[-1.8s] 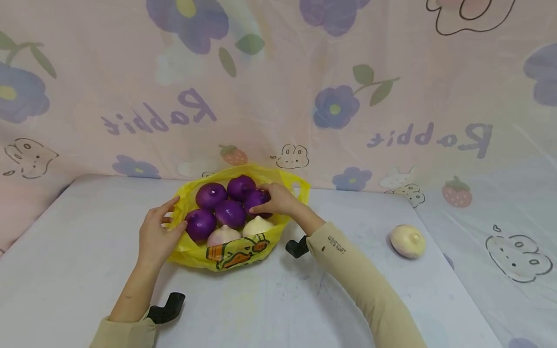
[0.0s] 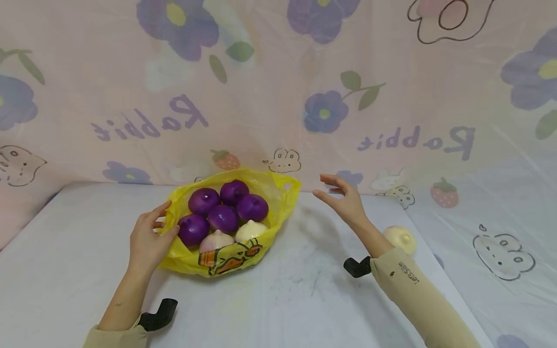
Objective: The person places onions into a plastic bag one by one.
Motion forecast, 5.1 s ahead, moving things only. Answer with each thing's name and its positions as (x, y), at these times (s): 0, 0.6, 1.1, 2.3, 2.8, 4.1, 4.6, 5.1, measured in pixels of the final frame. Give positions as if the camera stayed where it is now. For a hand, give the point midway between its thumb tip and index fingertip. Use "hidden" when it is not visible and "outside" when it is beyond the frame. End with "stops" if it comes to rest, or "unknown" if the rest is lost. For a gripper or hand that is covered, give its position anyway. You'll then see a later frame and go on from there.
white onion: (400, 240) (400, 240) (400, 240) (400, 240) (399, 239) (365, 221) (341, 202) (320, 184)
right hand: (320, 185) (345, 197) (366, 204) (395, 221) (398, 232) (365, 215) (342, 197) (323, 181)

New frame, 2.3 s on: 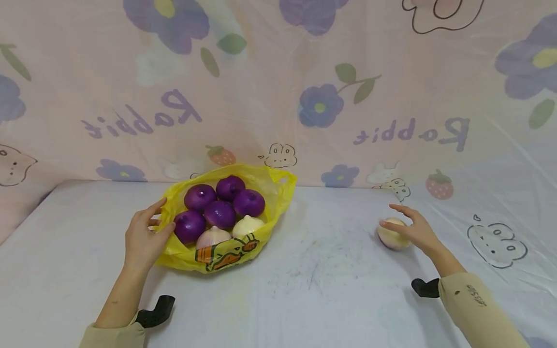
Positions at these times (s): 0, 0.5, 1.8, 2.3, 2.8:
white onion: (393, 234) (394, 233) (360, 215) (336, 198) (315, 180)
right hand: (391, 214) (394, 225) (361, 209) (338, 191) (319, 176)

